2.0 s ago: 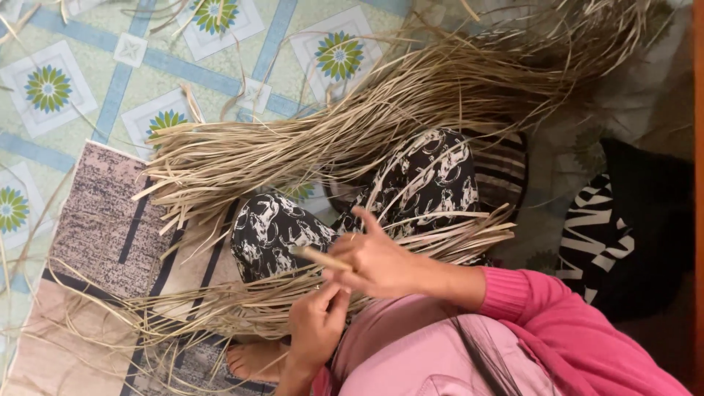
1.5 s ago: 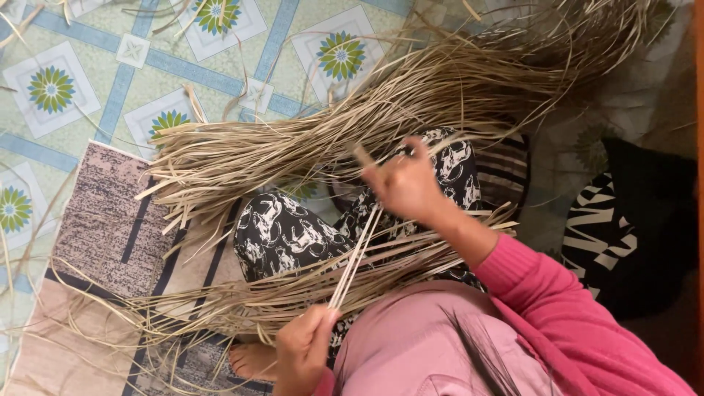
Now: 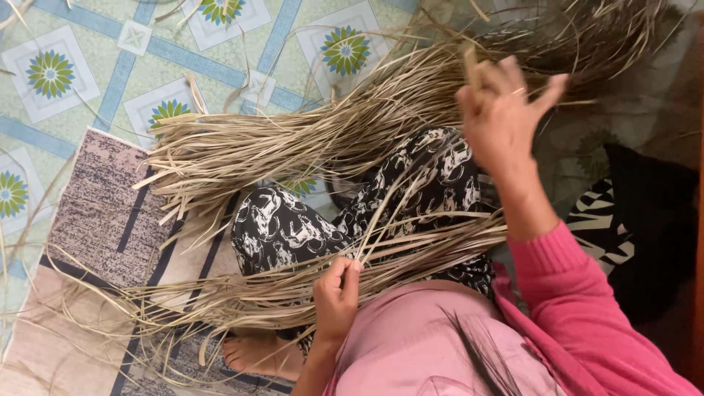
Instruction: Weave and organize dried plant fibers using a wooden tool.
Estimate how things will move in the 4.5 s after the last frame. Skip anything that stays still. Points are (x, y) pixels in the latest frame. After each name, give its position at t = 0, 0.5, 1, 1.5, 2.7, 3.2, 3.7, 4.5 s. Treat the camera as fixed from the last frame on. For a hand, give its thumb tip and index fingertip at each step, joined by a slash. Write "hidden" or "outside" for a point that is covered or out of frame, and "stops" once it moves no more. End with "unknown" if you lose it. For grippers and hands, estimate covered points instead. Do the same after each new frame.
flat wooden scraper tool: (473, 75) (341, 250) (359, 197) (419, 157) (470, 69) (394, 271) (462, 113) (428, 154)
small bunch of dried fiber strips: (376, 225) (363, 242) (380, 248) (375, 217) (384, 218) (388, 223) (396, 208) (365, 219)
left hand: (358, 265)/(364, 276) (371, 269)/(374, 274) (376, 273)/(380, 288) (367, 256)/(372, 269) (364, 264)/(374, 276) (378, 261)/(374, 270) (364, 270)/(372, 277) (359, 255)/(368, 265)
right hand: (464, 96)/(464, 106) (343, 250)/(364, 248) (369, 195)/(358, 198) (399, 160)/(392, 133) (480, 74)/(475, 51) (369, 259)/(377, 253) (449, 106)/(440, 128) (401, 175)/(390, 189)

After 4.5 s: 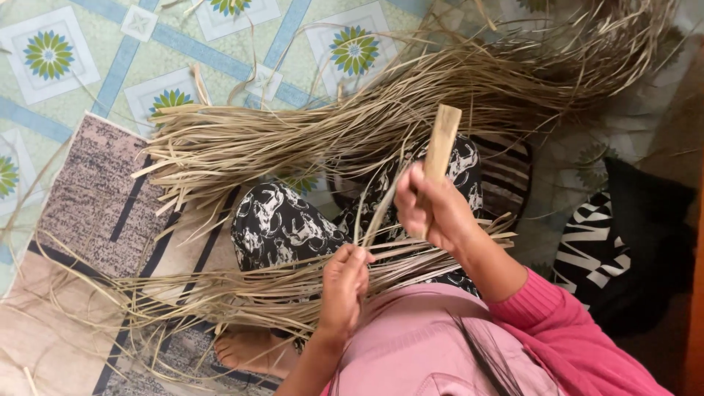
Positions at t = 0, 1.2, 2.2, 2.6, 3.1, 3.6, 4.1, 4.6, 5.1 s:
flat wooden scraper tool: (439, 156) (502, 100) (382, 274) (389, 207) (540, 91) (360, 197) (349, 211) (342, 231) (398, 145)
small bunch of dried fiber strips: (372, 218) (381, 208) (395, 209) (378, 238) (418, 221) (381, 228) (348, 235) (358, 248) (390, 229)
left hand: (363, 254)/(372, 264) (363, 257)/(373, 268) (370, 266)/(364, 279) (372, 264)/(378, 265) (362, 292)/(367, 301) (272, 258)/(245, 241) (353, 252)/(351, 229) (362, 258)/(365, 259) (366, 281)/(375, 292)
right hand: (411, 176)/(400, 188) (469, 133)/(466, 109) (368, 261)/(376, 258) (378, 196)/(390, 218) (516, 87)/(524, 94) (359, 204)/(361, 205) (346, 227)/(362, 244) (341, 238)/(368, 242) (392, 147)/(390, 144)

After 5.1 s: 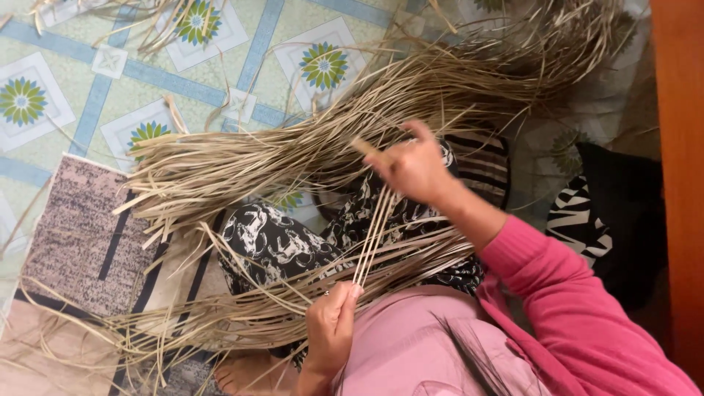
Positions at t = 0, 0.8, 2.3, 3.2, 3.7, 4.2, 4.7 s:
flat wooden scraper tool: (372, 153) (421, 109) (412, 125) (335, 211) (423, 76) (330, 250) (498, 50)
small bunch of dried fiber strips: (374, 236) (356, 214) (356, 216) (356, 253) (374, 216) (344, 241) (337, 210)
left hand: (356, 290)/(366, 301) (342, 250)/(354, 259) (344, 268)/(355, 274) (359, 270)/(361, 281) (337, 295)/(347, 309) (346, 264)/(359, 272) (293, 291)/(304, 285)
right hand: (366, 156)/(364, 153) (397, 132)/(388, 152) (418, 109)/(404, 138) (327, 221)/(331, 214) (415, 86)/(420, 114) (325, 255)/(345, 252) (471, 63)/(463, 97)

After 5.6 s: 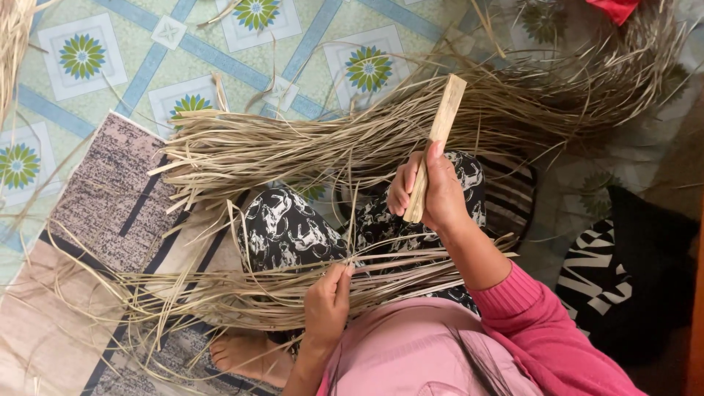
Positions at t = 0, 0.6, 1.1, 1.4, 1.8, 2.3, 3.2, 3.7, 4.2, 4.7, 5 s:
flat wooden scraper tool: (436, 145) (414, 175) (462, 168) (469, 163) (393, 254) (415, 260) (436, 158) (405, 285) (412, 288) (444, 199) (472, 189)
small bunch of dried fiber strips: (353, 225) (371, 241) (407, 248) (428, 239) (409, 270) (430, 277) (528, 145) hidden hidden hidden (554, 172)
left hand: (348, 271)/(353, 285) (362, 276)/(364, 290) (395, 270)/(392, 274) (400, 268)/(402, 267) (415, 287)/(410, 286) (445, 297)/(437, 296) (530, 313)/(516, 302) outside unknown
right hand: (434, 145)/(413, 187) (417, 173)/(369, 214) (465, 167)/(389, 199) (462, 167)/(409, 205) (383, 258)/(390, 263) (405, 269)/(421, 272) (435, 198)/(476, 198) (402, 314)/(426, 327) (415, 320)/(438, 319) (438, 235)/(452, 230) (466, 222)/(489, 226)

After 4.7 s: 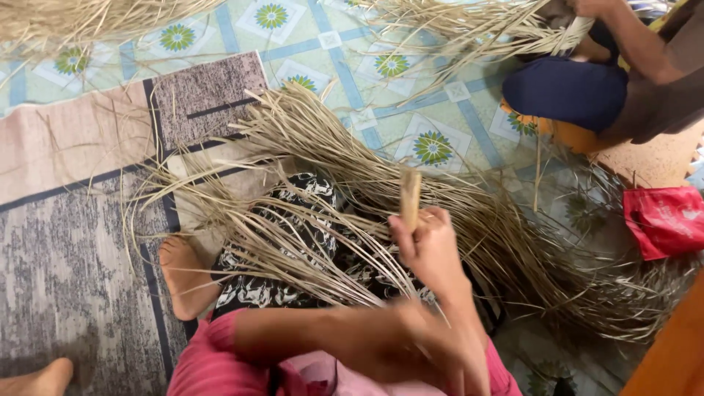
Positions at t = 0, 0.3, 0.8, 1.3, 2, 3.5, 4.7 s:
flat wooden scraper tool: (409, 207) (430, 201) (442, 188) (438, 188) (576, 205) (611, 243) (566, 214)
small bunch of dried fiber strips: hidden (487, 218) (413, 218) (412, 218) (453, 221) (406, 157) (427, 210)
left hand: (410, 294)/(416, 296) (407, 220)/(409, 210) (410, 227)/(404, 229) (406, 234)/(407, 231) (378, 225)/(384, 240) (353, 192)/(356, 200) (389, 223)/(377, 235)
right hand: (386, 226)/(399, 238) (410, 219)/(424, 242) (415, 203)/(418, 227) (414, 200)/(415, 229) (558, 203)/(540, 210) (608, 227)/(579, 226) (545, 202)/(519, 205)

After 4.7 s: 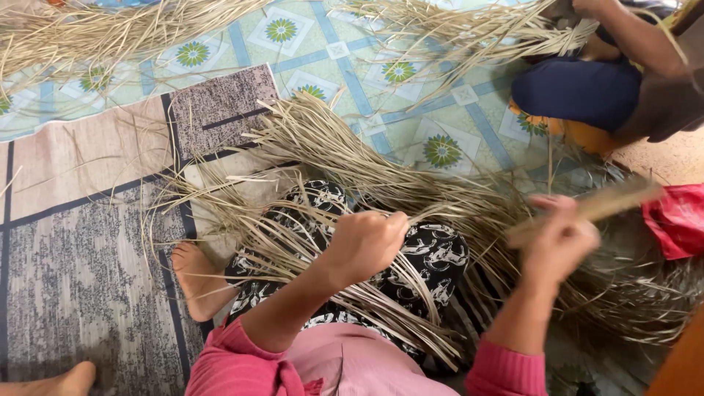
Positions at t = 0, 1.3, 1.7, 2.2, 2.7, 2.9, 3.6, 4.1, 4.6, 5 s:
flat wooden scraper tool: (581, 213) (638, 226) (488, 219) (491, 198) (581, 222) (442, 259) (620, 239) (488, 218) (571, 214) (493, 209)
small bunch of dried fiber strips: (440, 212) (469, 226) (428, 216) (433, 229) (414, 167) (416, 218) (485, 237) (417, 218) (464, 234) (440, 223)
left hand: (403, 226)/(391, 238) (389, 224)/(382, 236) (407, 235)/(401, 236) (408, 239)/(405, 242) (383, 200)/(382, 219) (410, 217)/(414, 233) (417, 243)/(417, 264) (400, 233)/(391, 250) (381, 241)/(380, 265) (417, 232)/(413, 240)
right hand: (558, 202)/(532, 205) (614, 218)/(590, 221) (471, 213)/(441, 209) (462, 199)/(453, 226) (562, 213)/(537, 202) (428, 239)/(412, 226) (631, 217)/(595, 224) (461, 217)/(437, 216) (552, 199)/(564, 216) (475, 209)/(455, 210)

